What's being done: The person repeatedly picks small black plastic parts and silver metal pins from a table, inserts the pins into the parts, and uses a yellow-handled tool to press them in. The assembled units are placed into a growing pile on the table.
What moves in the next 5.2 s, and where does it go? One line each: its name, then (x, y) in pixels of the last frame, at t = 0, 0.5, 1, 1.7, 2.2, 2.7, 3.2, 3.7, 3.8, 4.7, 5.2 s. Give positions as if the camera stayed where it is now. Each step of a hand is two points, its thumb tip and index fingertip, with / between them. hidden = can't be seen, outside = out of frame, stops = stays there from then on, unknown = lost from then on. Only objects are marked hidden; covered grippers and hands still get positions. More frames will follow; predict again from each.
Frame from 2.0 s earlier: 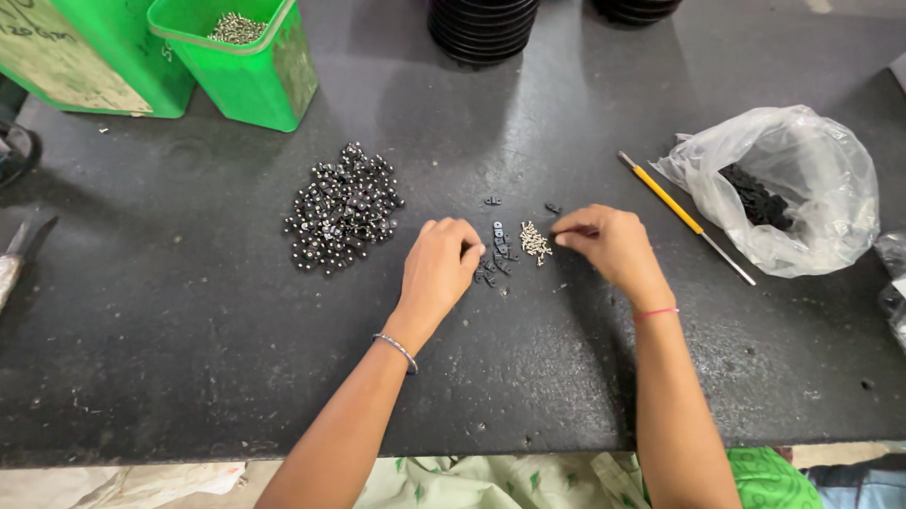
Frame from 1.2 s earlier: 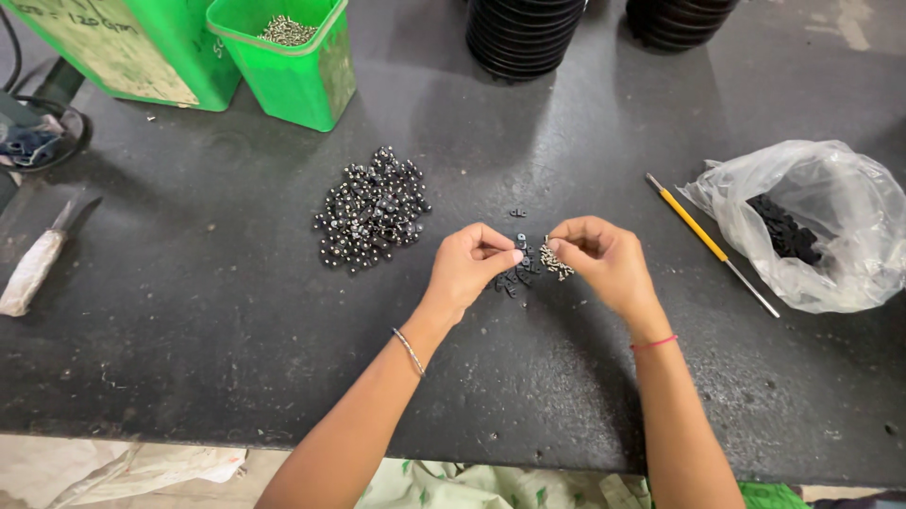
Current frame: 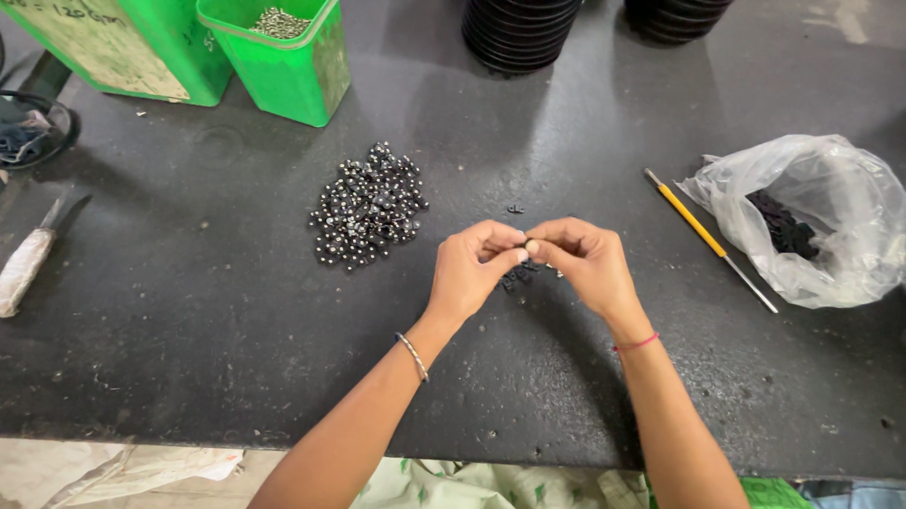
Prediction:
small black plastic part: (524, 245) (497, 216) (509, 230) (520, 237) (520, 240) (529, 249) (529, 248) hidden hidden hidden hidden
small silver metal pin: hidden hidden (543, 240) (525, 240) (524, 240) (530, 247) (531, 247) hidden hidden hidden hidden
small silver metal pin: hidden hidden hidden hidden hidden hidden hidden hidden hidden (550, 232) (528, 234)
left hand: (522, 254)/(521, 243) (497, 226)/(495, 218) (505, 240)/(510, 224) (515, 244)/(514, 238) (516, 250)/(515, 240) (523, 256)/(521, 247) (520, 248)/(518, 242) (441, 219)/(462, 193) (480, 257)/(523, 224) (504, 235)/(499, 233) (505, 239)/(505, 226)
right hand: (536, 248)/(532, 238) (561, 239)/(555, 226) (550, 242)/(544, 230) (531, 243)/(534, 237) (530, 244)/(532, 231) (537, 249)/(534, 240) (543, 245)/(542, 238) (587, 228)/(585, 219) (586, 230)/(584, 218) (553, 234)/(556, 227) (531, 236)/(535, 231)

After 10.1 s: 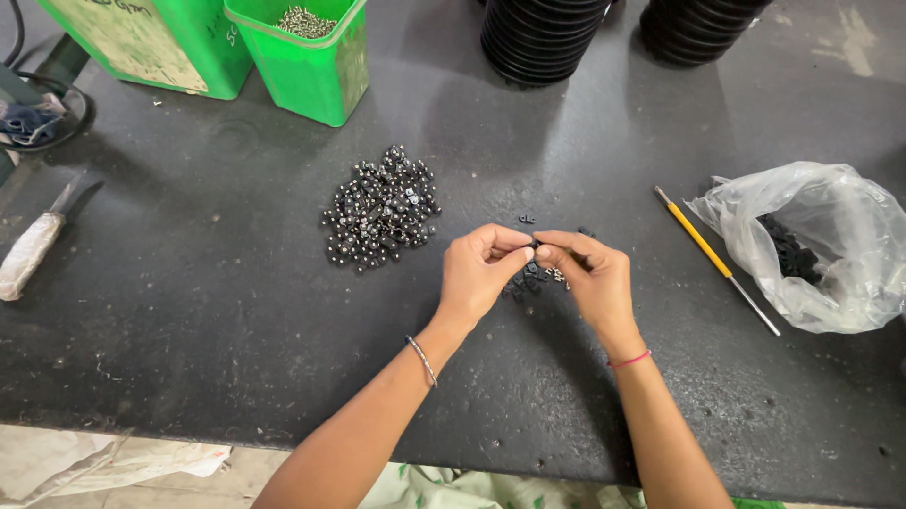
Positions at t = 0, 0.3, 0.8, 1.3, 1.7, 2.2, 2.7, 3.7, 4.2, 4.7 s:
small black plastic part: (535, 245) (537, 247) (526, 231) (505, 225) (520, 240) (526, 244) (530, 246) (542, 261) (536, 263) (531, 249)
left hand: (527, 251)/(526, 241) (529, 253)/(527, 246) (523, 243)/(523, 229) (504, 233)/(510, 220) (518, 249)/(519, 237) (522, 253)/(520, 242) (525, 254)/(525, 247) (538, 267)/(538, 260) (532, 270)/(531, 263) (521, 251)/(520, 251)
right hand: (543, 250)/(540, 236) (545, 252)/(541, 241) (582, 232)/(578, 219) (554, 254)/(549, 243) (559, 254)/(556, 244) (553, 252)/(555, 244) (541, 251)/(545, 244) (547, 255)/(550, 255) (543, 257)/(548, 258) (694, 243)/(707, 236)

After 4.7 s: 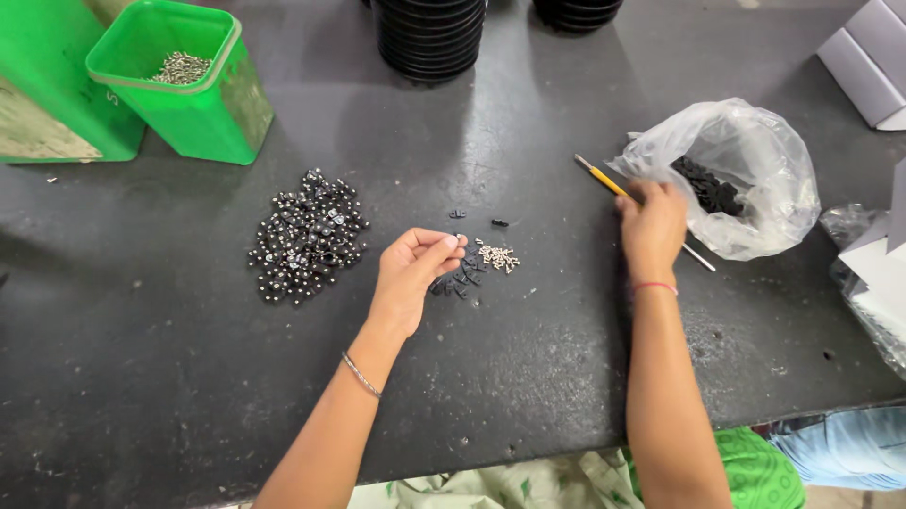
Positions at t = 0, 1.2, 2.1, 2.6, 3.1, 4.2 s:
yellow-handled metal tool: (644, 212) (554, 220) (540, 231) stops
small black plastic part: (459, 238) (437, 226) stops
left hand: (449, 242)/(449, 242) (432, 231)/(437, 220) (439, 236)/(440, 222) stops
right hand: (618, 197)/(627, 186) (504, 228)/(495, 217) (502, 235)/(505, 225) (510, 232)/(506, 224) stops

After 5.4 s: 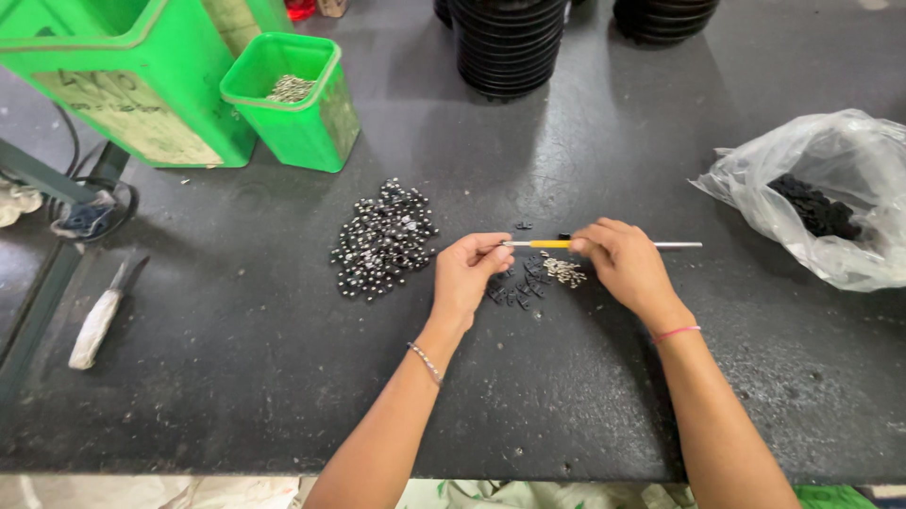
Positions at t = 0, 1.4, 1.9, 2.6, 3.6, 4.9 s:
yellow-handled metal tool: (600, 245) (695, 234) stops
small black plastic part: (504, 245) (514, 246) (512, 246) (519, 245) (528, 254) hidden
left hand: (507, 250)/(508, 238) (511, 252)/(513, 242) (511, 254)/(512, 242) (516, 252)/(514, 243) (521, 256)/(519, 248) (496, 256)/(495, 257)
right hand: (576, 247)/(575, 239) (540, 252)/(546, 242) (541, 250)/(544, 248) (527, 244)/(527, 242) (533, 246)/(531, 248) (570, 251)/(565, 244)

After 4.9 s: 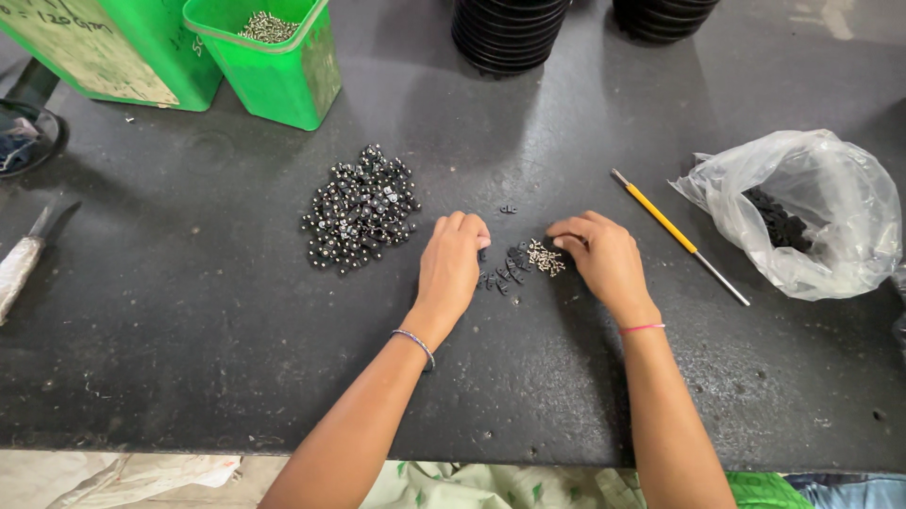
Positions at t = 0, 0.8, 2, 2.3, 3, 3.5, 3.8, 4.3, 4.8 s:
small black plastic part: (481, 253) (496, 229) (510, 234) (509, 238) (516, 247) hidden hidden hidden hidden
small black plastic part: hidden hidden hidden hidden hidden hidden hidden (474, 242) (499, 237)
small silver metal pin: hidden (537, 244) (516, 238) (514, 239) (519, 246) hidden hidden hidden hidden
left hand: (484, 239)/(483, 239) (488, 225)/(499, 223) (507, 244)/(499, 219) (508, 247)/(503, 219) (511, 253)/(513, 229) (408, 199)/(408, 177) (475, 241)/(475, 229) (476, 235)/(470, 232) (493, 240)/(496, 229)
right hand: (558, 241)/(554, 233) (542, 249)/(545, 243) (521, 239)/(522, 231) (520, 240)/(520, 233) (523, 244)/(522, 238) (578, 217)/(579, 198) (567, 228)/(566, 217) (545, 243)/(545, 235) (541, 247)/(544, 242)

